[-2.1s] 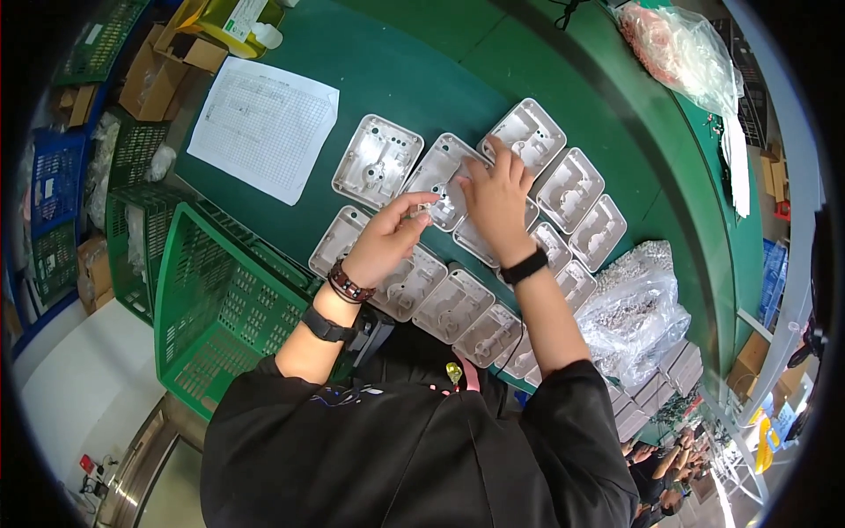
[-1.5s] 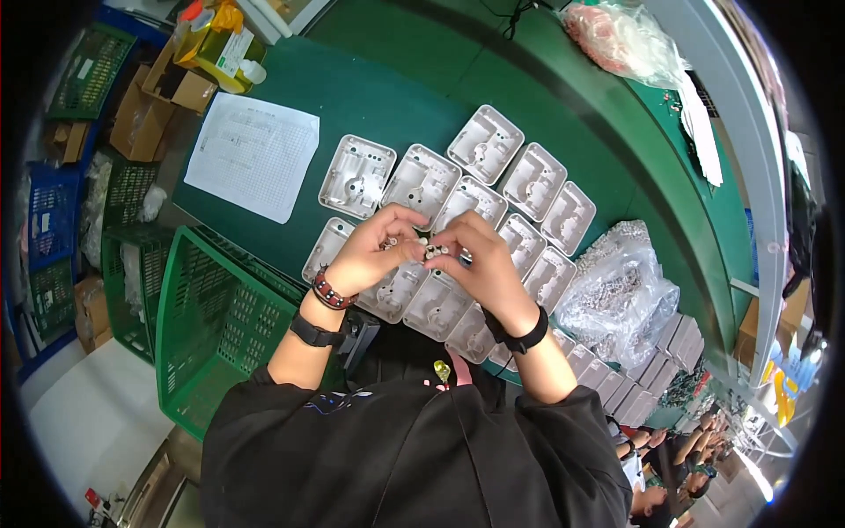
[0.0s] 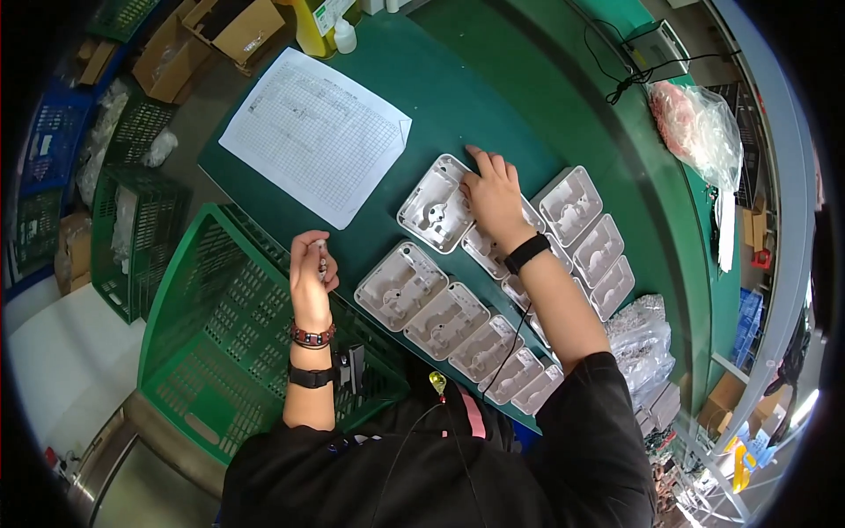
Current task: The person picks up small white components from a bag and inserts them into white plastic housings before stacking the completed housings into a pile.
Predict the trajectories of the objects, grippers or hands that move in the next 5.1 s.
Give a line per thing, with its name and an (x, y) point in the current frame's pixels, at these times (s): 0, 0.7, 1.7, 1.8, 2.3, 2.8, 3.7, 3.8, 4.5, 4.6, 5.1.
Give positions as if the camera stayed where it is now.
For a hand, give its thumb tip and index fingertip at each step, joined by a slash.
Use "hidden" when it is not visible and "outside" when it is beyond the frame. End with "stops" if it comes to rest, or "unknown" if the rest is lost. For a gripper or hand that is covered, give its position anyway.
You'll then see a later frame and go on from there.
handful of small white components: (322, 264) (463, 327) hidden hidden hidden hidden (576, 325) (575, 328) (591, 333) (583, 326) (567, 296)
small white plastic component: hidden (504, 325) (569, 390) (577, 393) (584, 407) hidden hidden hidden hidden hidden hidden
left hand: (317, 243)/(325, 235) (491, 327)/(492, 318) (518, 228)/(510, 219) (558, 343)/(554, 337) (583, 404)/(580, 400) (622, 300)/(622, 297) (580, 315)/(585, 309) (583, 313)/(586, 309) (604, 341)/(603, 332) (592, 339)/(594, 329) (583, 299)/(583, 289)
right hand: (466, 187)/(468, 179) (498, 336)/(505, 325) (572, 395)/(576, 390) (578, 400)/(582, 395) (589, 412)/(594, 410) (640, 291)/(644, 291) (612, 278)/(616, 274) (612, 281)/(617, 276) (604, 346)/(608, 340) (604, 347)/(608, 342) (615, 288)/(619, 286)

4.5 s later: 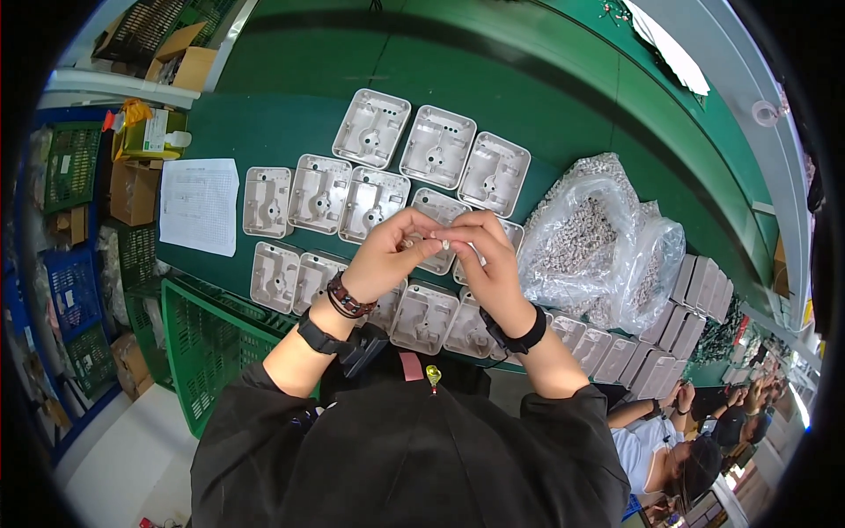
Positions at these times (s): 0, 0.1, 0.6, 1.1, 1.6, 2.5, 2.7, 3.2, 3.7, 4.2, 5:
handful of small white components: (411, 240) (407, 238) (353, 218) (308, 220) (354, 231) (285, 241) (272, 247) hidden hidden hidden hidden
left hand: (440, 242)/(441, 232) (435, 247)/(432, 234) (380, 210)/(375, 200) (320, 206)/(326, 195) (341, 178)/(373, 176) (282, 202)/(295, 199) (272, 214)/(278, 211) (342, 251)/(356, 264) (529, 277)/(536, 268) (591, 265)/(595, 253) (629, 338)/(642, 346)
right hand: (450, 248)/(445, 238) (450, 249)/(446, 240) (454, 174)/(456, 168) (461, 130)/(459, 128) (389, 202)/(377, 194) (404, 109)/(402, 103) (403, 112)/(404, 107) (444, 154)/(440, 135) (628, 328)/(633, 317) (613, 281)/(618, 266) (627, 358)/(635, 350)

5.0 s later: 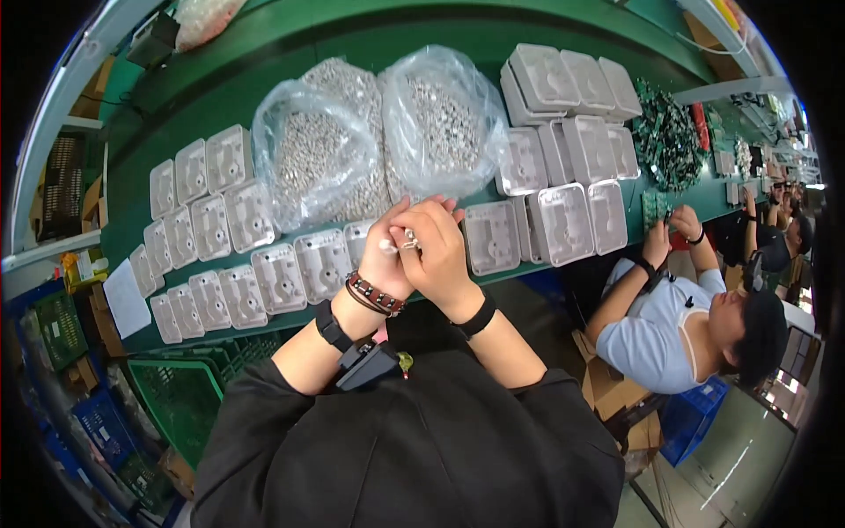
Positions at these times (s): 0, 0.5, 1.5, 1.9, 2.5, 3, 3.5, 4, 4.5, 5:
handful of small white components: (400, 243) (417, 260) (384, 259) (386, 241) (394, 219) (409, 219) (398, 255) (395, 284) (392, 275) (390, 267)
left hand: (406, 192)/(442, 189) (400, 228)/(427, 220) (379, 229)/(386, 236) (381, 212)/(389, 217) (383, 193)/(392, 194) (407, 181)/(418, 183) (420, 250)/(420, 248) (414, 278)/(414, 279) (417, 250)/(412, 257) (420, 246)/(408, 249)
right hand: (418, 216)/(416, 200) (411, 268)/(418, 247) (444, 141)/(439, 132) (455, 129)/(453, 127) (457, 125)/(456, 121) (415, 223)/(407, 207) (437, 229)/(419, 220) (418, 278)/(406, 271) (434, 240)/(429, 236) (428, 224)/(423, 223)

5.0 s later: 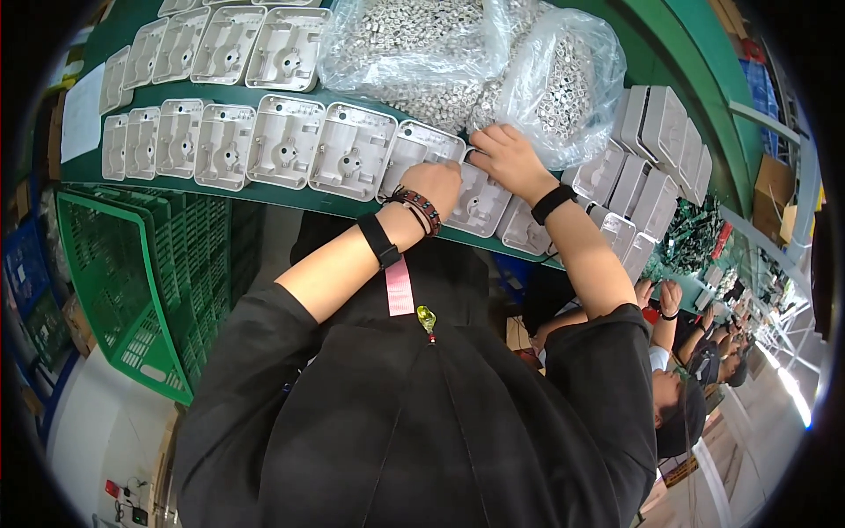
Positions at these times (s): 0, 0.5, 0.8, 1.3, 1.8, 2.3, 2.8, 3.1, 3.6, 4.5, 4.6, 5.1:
handful of small white components: (437, 193) (437, 183) (406, 208) (403, 211) hidden hidden hidden hidden (276, 147) hidden hidden hidden
left hand: (461, 181)/(444, 176) (461, 188)/(457, 190) (437, 195)/(447, 219) (422, 181)/(420, 215) (414, 188)/(410, 195) (395, 169)/(378, 162) (387, 151)/(398, 160) (355, 119)/(375, 160) (277, 78)/(306, 123) (334, 151)/(332, 166) (337, 148)/(329, 154) (338, 156)/(323, 149)
right hand: (485, 166)/(480, 161) (467, 187)/(461, 174) (431, 215)/(430, 201) (436, 206)/(437, 200) (430, 191)/(432, 186) (423, 137)/(425, 136) (389, 163)/(384, 147) (351, 172)/(361, 153) (283, 125)/(286, 117) (357, 155)/(358, 149) (369, 137)/(368, 130) (369, 121)/(362, 119)

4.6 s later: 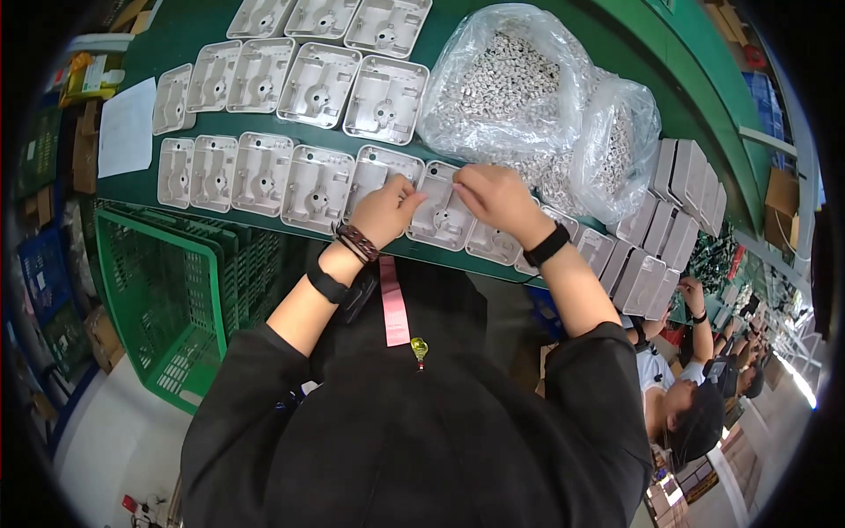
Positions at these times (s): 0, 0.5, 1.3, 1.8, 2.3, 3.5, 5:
handful of small white components: hidden hidden hidden (332, 171) (329, 196) hidden hidden
small white plastic component: hidden hidden hidden (362, 166) (363, 204) hidden hidden
left hand: (426, 200)/(414, 203) (420, 205)/(404, 197) (387, 165)/(401, 192) (356, 167)/(355, 173) (352, 201)/(344, 205) (346, 195)/(332, 189) (301, 196)/(303, 187)
right hand: (461, 193)/(461, 187) (450, 174)/(444, 172) (388, 210)/(390, 192) (366, 169)/(364, 162) (359, 208)/(361, 195) (376, 170)/(364, 159) (345, 178)/(337, 172)

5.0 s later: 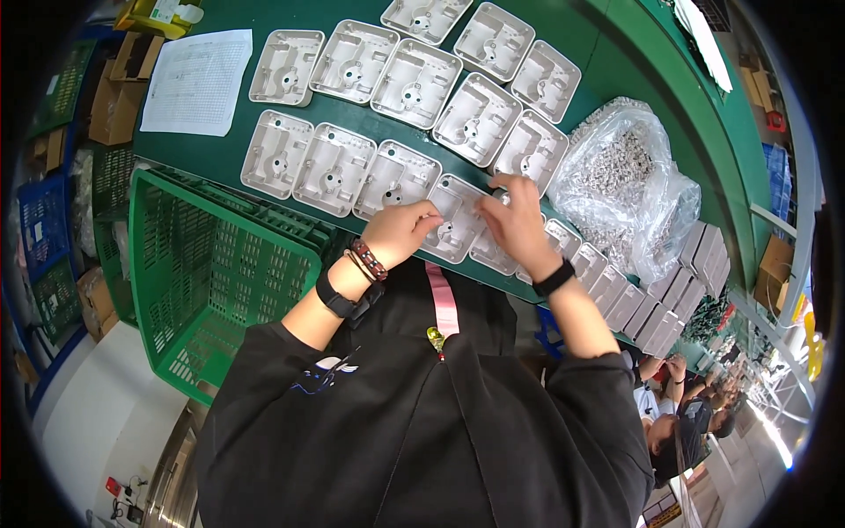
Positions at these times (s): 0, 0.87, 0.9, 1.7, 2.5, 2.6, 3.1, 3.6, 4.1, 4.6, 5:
handful of small white components: hidden hidden hidden (411, 208) hidden hidden hidden hidden hidden (372, 194) hidden
left hand: (438, 222)/(436, 213) (429, 206)/(411, 200) (428, 206)/(411, 200) (424, 179)/(429, 195) (418, 184)/(420, 199) (410, 184)/(413, 199) (382, 179)/(386, 197) (375, 191)/(364, 182) (356, 161)/(366, 171) (366, 136)/(404, 166) (404, 160)/(413, 173)
right hand: (482, 216)/(477, 209) (471, 201)/(472, 194) (470, 194)/(470, 188) (451, 193)/(448, 179) (424, 190)/(432, 192) (416, 188)/(424, 192) (391, 187)/(393, 177) (408, 159)/(402, 154) (401, 171)/(394, 152) (388, 195)/(385, 174) (419, 187)/(421, 172)

